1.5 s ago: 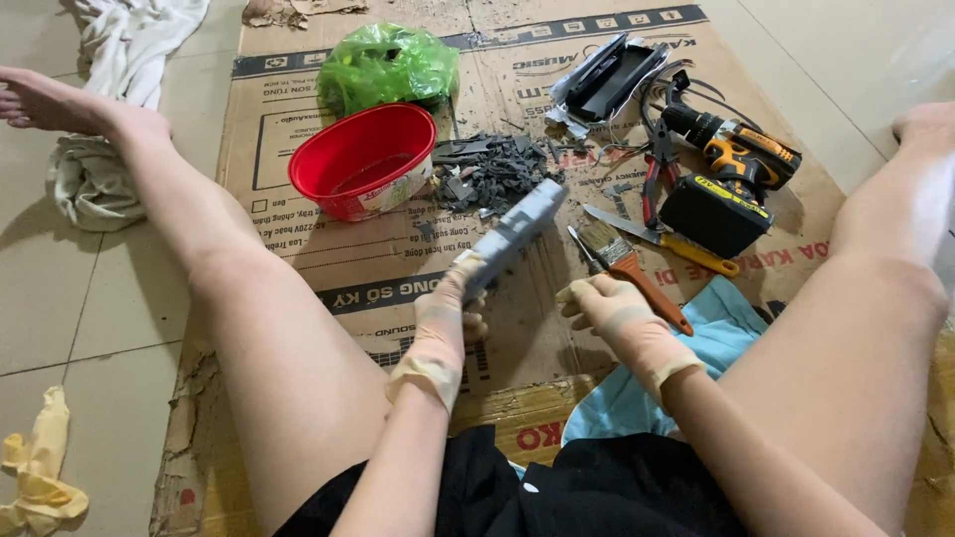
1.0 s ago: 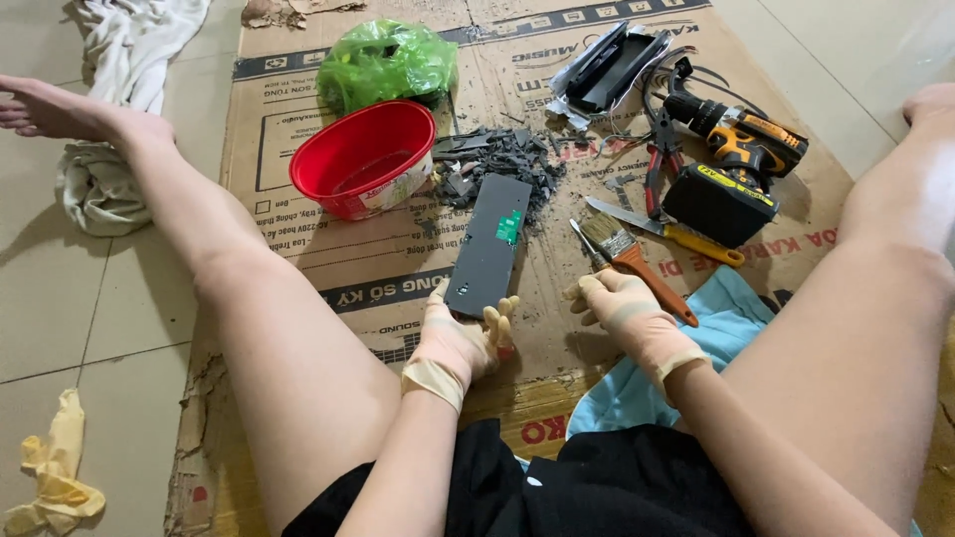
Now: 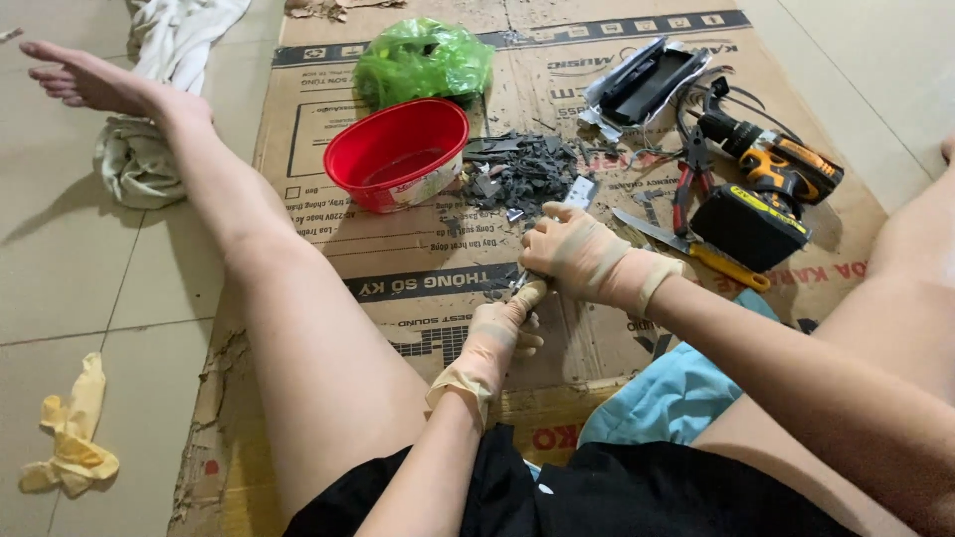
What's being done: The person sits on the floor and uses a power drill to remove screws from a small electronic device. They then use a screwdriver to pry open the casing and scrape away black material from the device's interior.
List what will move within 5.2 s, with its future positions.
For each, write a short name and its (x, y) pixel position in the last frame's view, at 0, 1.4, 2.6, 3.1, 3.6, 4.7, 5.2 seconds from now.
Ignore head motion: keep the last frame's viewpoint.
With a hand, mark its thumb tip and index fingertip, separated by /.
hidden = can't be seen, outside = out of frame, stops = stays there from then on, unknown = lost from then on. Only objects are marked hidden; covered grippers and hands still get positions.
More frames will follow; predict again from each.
dark grey coated circuit board: (548, 236) (584, 254) (549, 301) (536, 292) (547, 282) stops
yellow-handled knife: (689, 249) (689, 249) (689, 249) (689, 249) (684, 246) (689, 230) (530, 346)
left hand: (537, 287)/(529, 320) (569, 297)/(536, 238) (541, 290)/(532, 311) (477, 269)/(459, 259) (519, 326)/(504, 300) (506, 350)/(492, 331) (518, 348)/(489, 331)
right hand: (546, 275)/(536, 260) (663, 295)/(663, 285) (561, 312)/(537, 257) (541, 317)/(527, 280) (676, 254)/(663, 232) (683, 226)/(679, 226) (536, 352)/(550, 366)

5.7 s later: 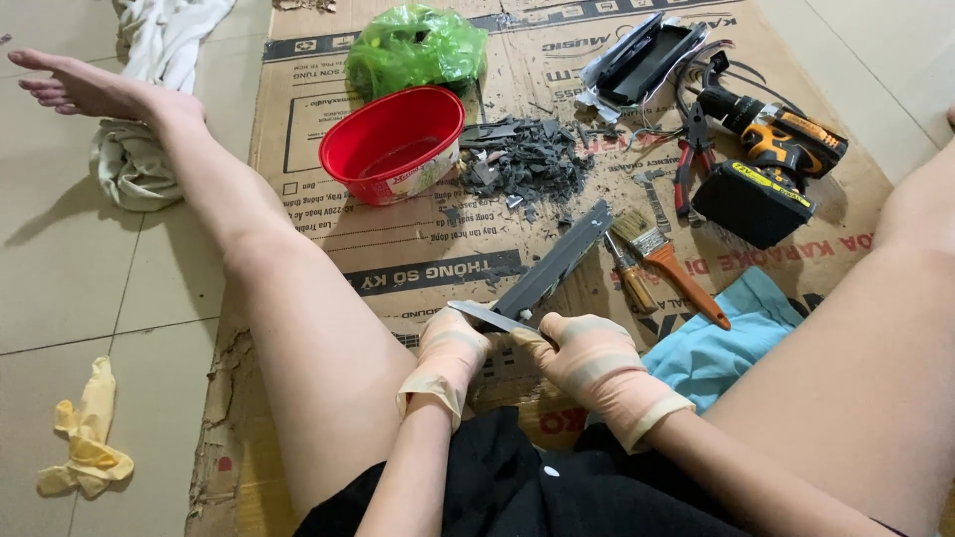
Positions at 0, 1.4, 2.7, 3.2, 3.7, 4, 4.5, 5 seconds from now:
yellow-handled knife: (534, 334) (522, 328) (528, 314) (544, 316) (570, 325) (568, 315) (628, 265) (615, 246)
left hand: (502, 327)/(479, 319) (502, 328)/(482, 323) (509, 320)/(491, 309) (512, 326)/(492, 308) (511, 328)/(501, 311) (510, 327)/(494, 307) (516, 328)/(497, 303) (518, 328)/(506, 300)
right hand: (529, 340)/(547, 343) (520, 332)/(536, 330) (534, 321)/(555, 333) (543, 318)/(567, 329) (565, 327)/(588, 338) (557, 320)/(582, 327) (621, 245)/(610, 272) (612, 245)/(615, 259)

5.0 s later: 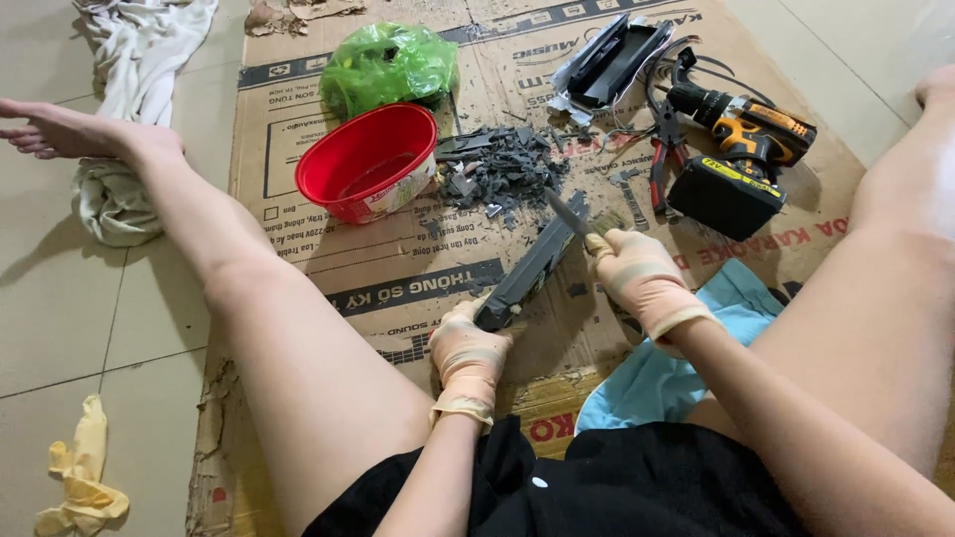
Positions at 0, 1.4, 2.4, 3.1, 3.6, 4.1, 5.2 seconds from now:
yellow-handled knife: (595, 246) (588, 259) (581, 263) (557, 275) (579, 287) (578, 284) (579, 275)
left hand: (505, 334)/(493, 306) (502, 329)/(488, 311) (504, 328)/(491, 310) (508, 328)/(487, 312) (514, 332)/(488, 314) (530, 331)/(484, 263) (541, 284)/(499, 251)
right hand: (593, 244)/(598, 258) (577, 250)/(577, 266) (569, 256)/(569, 289) (532, 275)/(545, 303) (565, 268)/(565, 305) (571, 260)/(559, 294) (571, 256)/(559, 286)

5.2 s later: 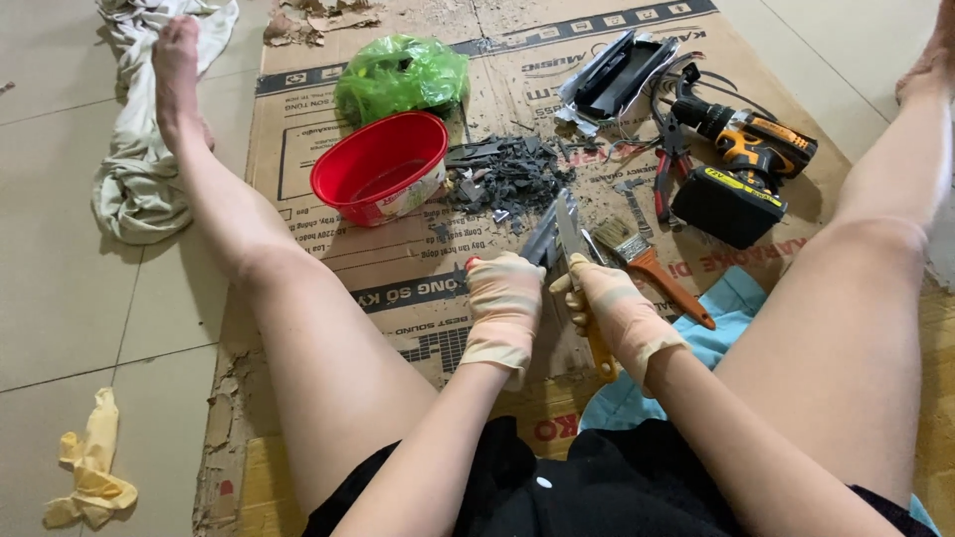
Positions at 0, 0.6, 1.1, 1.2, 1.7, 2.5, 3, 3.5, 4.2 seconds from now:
yellow-handled knife: (580, 274) (560, 274) (568, 268) (570, 268) (575, 266) (621, 265) (594, 208) (591, 203) (591, 214)
right hand: (572, 256)/(561, 285) (549, 267)/(546, 290) (557, 261)/(554, 286) (560, 257)/(557, 284) (570, 254)/(559, 285) (606, 250)/(608, 255) (586, 206)/(587, 220) (585, 201)/(588, 216) (583, 212)/(589, 230)

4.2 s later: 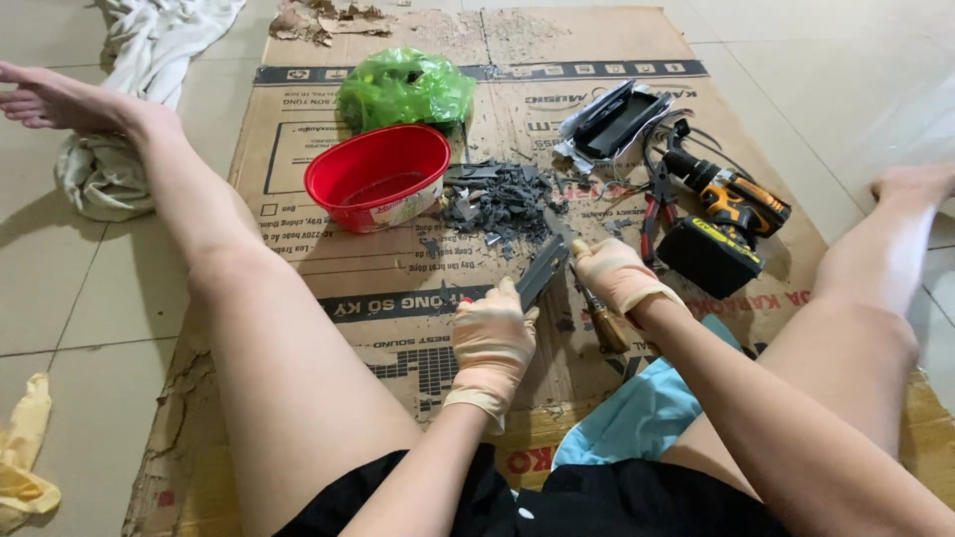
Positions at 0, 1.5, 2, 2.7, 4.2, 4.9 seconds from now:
yellow-handled knife: (583, 254) (588, 238) (579, 260) (583, 274) (573, 279) (574, 284)
right hand: (577, 251)/(580, 268) (579, 231)/(608, 260) (577, 262)/(588, 273) (586, 277)/(576, 289) (570, 294)/(560, 308) (574, 284)/(572, 302)

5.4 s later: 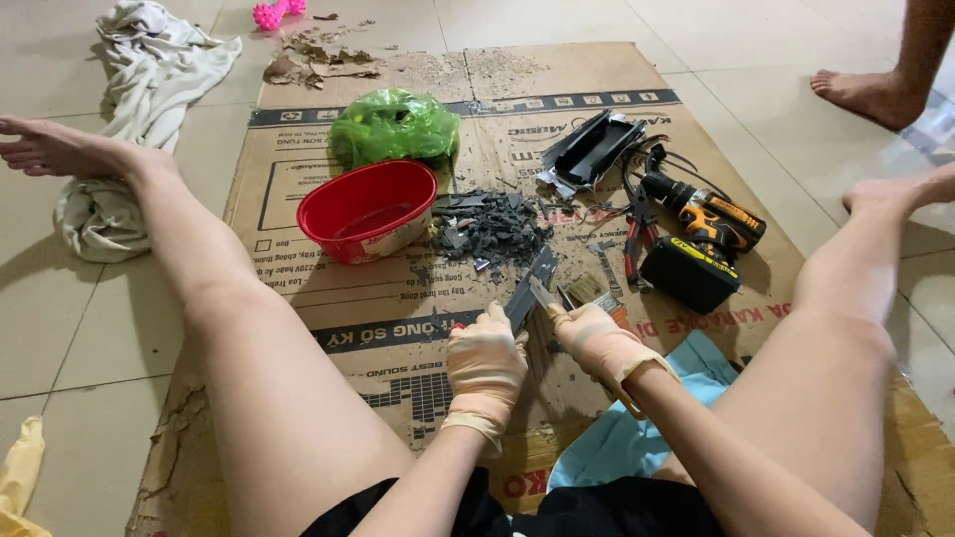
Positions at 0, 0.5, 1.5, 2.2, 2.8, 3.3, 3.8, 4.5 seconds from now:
yellow-handled knife: (561, 316) (556, 317) (545, 298) (554, 317) (547, 297) (541, 303) (542, 310) (558, 322)
left hand: (518, 344)/(490, 306) (518, 346)/(489, 308) (490, 361)/(474, 346) (488, 362)/(474, 346) (499, 366)/(478, 350) stops
right hand: (557, 310)/(564, 334) (552, 311)/(557, 330) (543, 300)/(545, 315) (549, 317)/(552, 334) (541, 297)/(556, 315) (533, 298)/(540, 318) (536, 306)/(541, 327) (549, 325)/(553, 339)

